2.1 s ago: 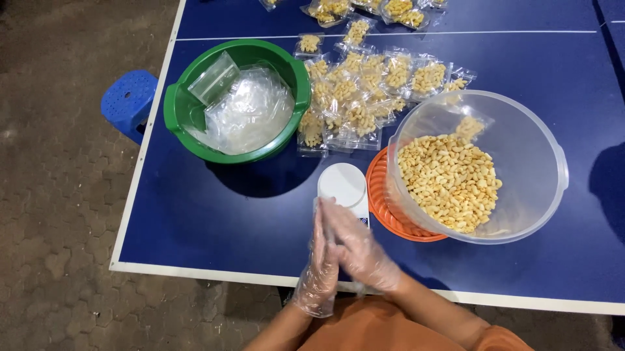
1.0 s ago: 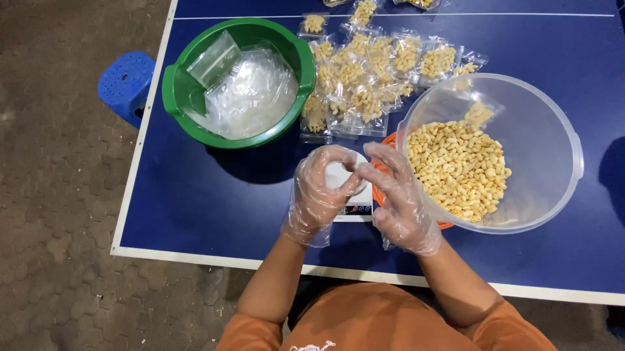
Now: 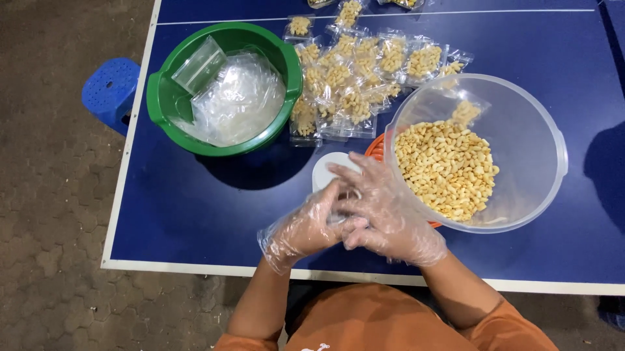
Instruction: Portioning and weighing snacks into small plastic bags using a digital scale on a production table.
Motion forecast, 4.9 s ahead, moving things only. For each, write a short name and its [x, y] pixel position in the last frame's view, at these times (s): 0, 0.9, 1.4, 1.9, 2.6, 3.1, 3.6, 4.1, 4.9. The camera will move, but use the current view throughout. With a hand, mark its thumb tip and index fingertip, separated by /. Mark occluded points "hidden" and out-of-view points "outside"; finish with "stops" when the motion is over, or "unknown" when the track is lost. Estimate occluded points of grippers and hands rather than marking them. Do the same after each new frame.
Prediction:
small clear plastic bag: [342, 210] [303, 230] [278, 238] [289, 212] [300, 170] [365, 189] [369, 209] [353, 238] [297, 188]
left hand: [370, 226]/[361, 189] [322, 243]/[313, 234] [306, 215]/[297, 219] [306, 179]/[301, 188] [317, 173]/[303, 157] [385, 202]/[374, 174] [398, 222]/[391, 192] [377, 224]/[380, 190] [312, 185]/[300, 168]
right hand: [346, 256]/[338, 212] [386, 272]/[365, 258] [457, 211]/[429, 179] [446, 181]/[456, 185] [437, 154]/[434, 166] [389, 186]/[379, 178] [367, 213]/[368, 221] [340, 222]/[343, 221] [427, 163]/[432, 167]

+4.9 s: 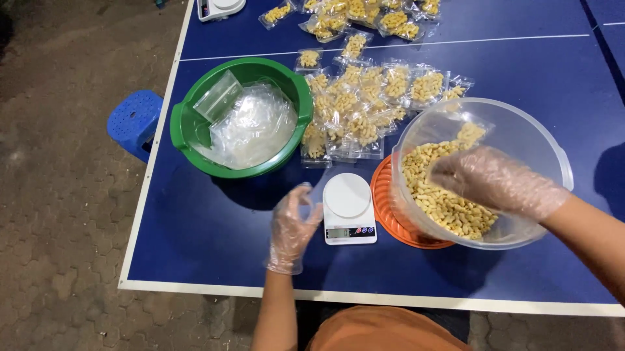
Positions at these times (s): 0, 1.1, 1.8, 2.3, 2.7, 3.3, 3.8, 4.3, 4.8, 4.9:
small clear plastic bag: [307, 208] [301, 212] [372, 232] [375, 234] [376, 236] [297, 215] [295, 220] [300, 220] [323, 208] [328, 205]
left hand: [321, 205]/[309, 189] [308, 210]/[302, 200] [404, 240]/[388, 220] [407, 242]/[395, 226] [412, 247]/[400, 230] [308, 213]/[297, 205] [314, 223]/[298, 210] [317, 225]/[305, 213] [336, 206]/[324, 197] [343, 207]/[332, 197]
right hand: [430, 182]/[436, 186] [452, 200]/[458, 196] [384, 232]/[367, 226] [417, 199]/[402, 192] [387, 243]/[380, 230] [431, 180]/[445, 188] [451, 209]/[447, 216] [445, 205]/[448, 204] [447, 202]/[446, 199] [445, 193]/[439, 197]

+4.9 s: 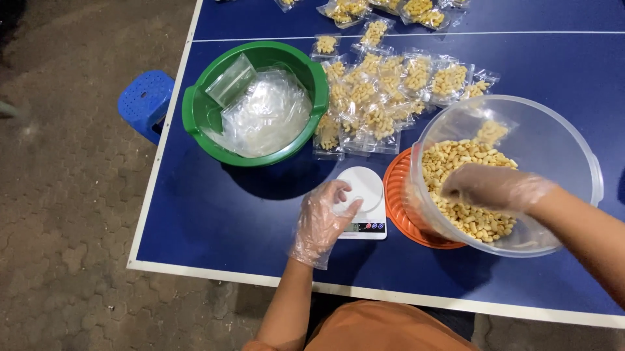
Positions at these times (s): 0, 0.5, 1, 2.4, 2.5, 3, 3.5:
small clear plastic bag: [344, 201] [375, 211] [378, 223] [363, 204] [357, 200] [346, 198] [347, 199]
left hand: [360, 203]/[348, 193] [400, 215]/[391, 199] [406, 231]/[398, 211] [392, 211]/[382, 186] [384, 208]/[375, 189] [369, 201]/[360, 184] [371, 202]/[362, 185]
right hand: [468, 195]/[461, 199] [399, 209]/[377, 202] [390, 217]/[386, 218] [378, 187]/[369, 180] [400, 156]/[410, 170] [447, 169]/[459, 180] [449, 180]/[450, 188]

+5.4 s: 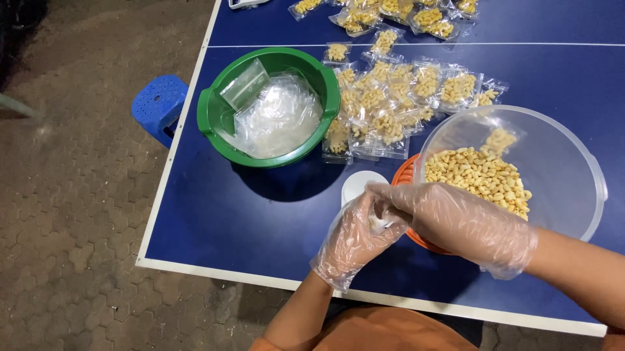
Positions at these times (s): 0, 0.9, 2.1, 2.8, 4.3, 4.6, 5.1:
small clear plastic bag: [380, 219] [328, 209] [356, 209] [384, 221] [377, 223] [374, 234] [377, 217]
left hand: [406, 222]/[392, 197] [349, 209]/[339, 201] [376, 212]/[369, 201] [408, 225]/[396, 209] [412, 224]/[403, 213] [406, 230]/[405, 221] [403, 224]/[399, 195]
right hand: [400, 217]/[373, 213] [473, 240]/[435, 217] [450, 198]/[477, 206] [401, 218]/[396, 213] [378, 217]/[379, 208] [362, 214]/[372, 210] [396, 217]/[365, 175]

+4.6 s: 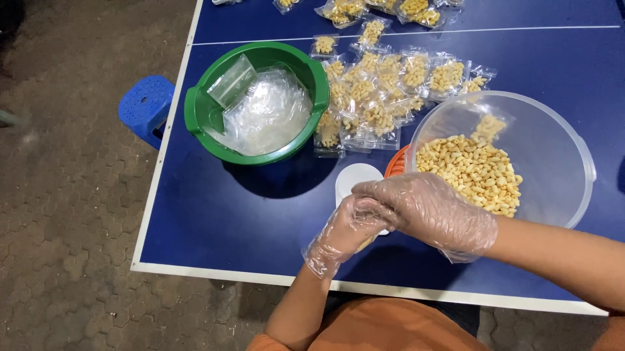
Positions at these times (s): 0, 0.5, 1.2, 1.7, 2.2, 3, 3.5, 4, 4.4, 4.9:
small clear plastic bag: [367, 226] [369, 210] [315, 207] [304, 217] [272, 221] [314, 194] [320, 197] [321, 194] [332, 189] [356, 192]
left hand: [399, 221]/[397, 212] [395, 216]/[391, 186] [329, 203]/[321, 193] [313, 207]/[309, 203] [278, 206]/[269, 204] [321, 185]/[314, 180] [327, 185]/[321, 183] [330, 185]/[320, 177] [344, 179]/[336, 167] [372, 182]/[367, 170]
right hand: [354, 207]/[364, 202] [388, 209]/[354, 168] [427, 251]/[410, 240] [398, 296]/[386, 286] [388, 244]/[393, 222] [448, 273]/[432, 255] [470, 214]/[450, 192] [465, 185]/[475, 191] [468, 175]/[456, 173] [458, 160]/[458, 158]

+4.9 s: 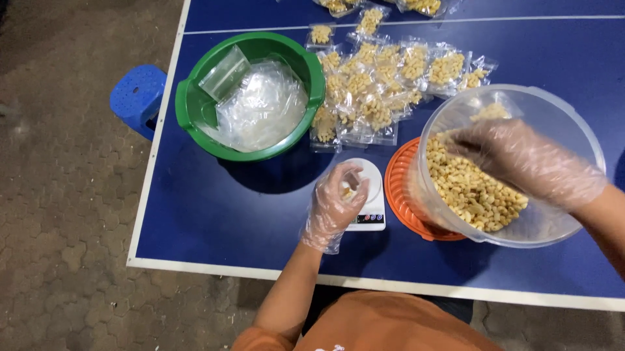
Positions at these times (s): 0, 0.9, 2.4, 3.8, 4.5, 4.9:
small clear plastic bag: [349, 189] [374, 187] [349, 198] [313, 189] [359, 190] [367, 191]
left hand: [365, 180]/[360, 167] [399, 185]/[385, 165] [361, 190]/[338, 161] [336, 183]/[315, 168] [381, 188]/[366, 167] [389, 190]/[375, 166]
right hand: [453, 158]/[453, 155] [397, 178]/[368, 172] [355, 235]/[360, 198] [454, 195]/[460, 194] [453, 170]/[463, 183] [454, 175]/[459, 193]

